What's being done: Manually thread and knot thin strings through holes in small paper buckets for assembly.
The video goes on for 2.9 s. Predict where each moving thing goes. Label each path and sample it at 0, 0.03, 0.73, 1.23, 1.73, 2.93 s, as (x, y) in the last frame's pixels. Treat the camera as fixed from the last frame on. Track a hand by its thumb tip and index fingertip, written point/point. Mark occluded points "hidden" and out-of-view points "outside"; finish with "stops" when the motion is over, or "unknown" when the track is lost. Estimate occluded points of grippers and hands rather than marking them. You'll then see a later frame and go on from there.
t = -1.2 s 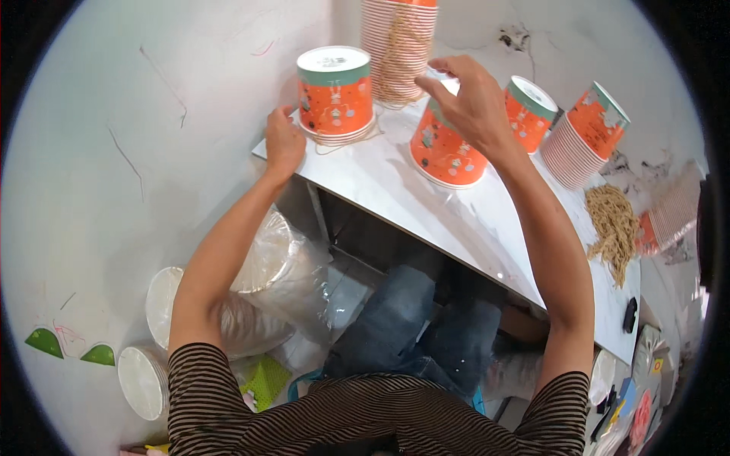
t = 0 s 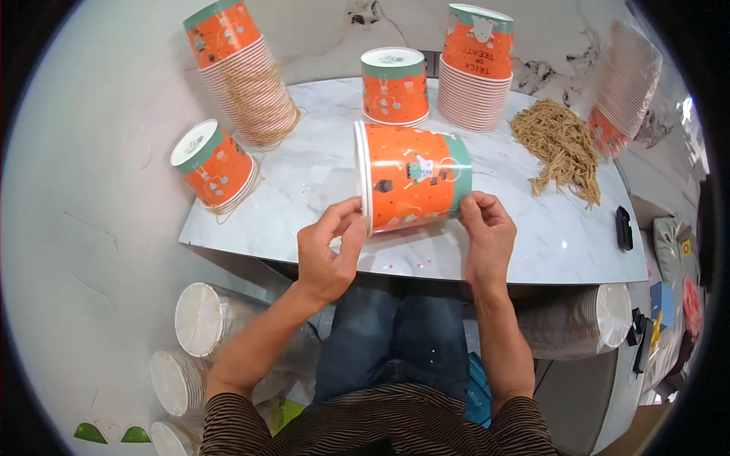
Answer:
orange and green paper buckets, nested: (413, 178) (412, 178) (414, 188) (375, 176) (439, 203) (439, 203)
left hand: (358, 219)/(362, 201) (359, 218)/(362, 203) (359, 197)/(360, 169) (347, 214)/(333, 180) (309, 393)/(303, 388) (325, 390)/(328, 379)
right hand: (464, 195)/(462, 194) (464, 198)/(462, 197) (481, 208)/(483, 199) (482, 224)/(483, 210) (524, 318)/(520, 329) (483, 334)/(482, 336)

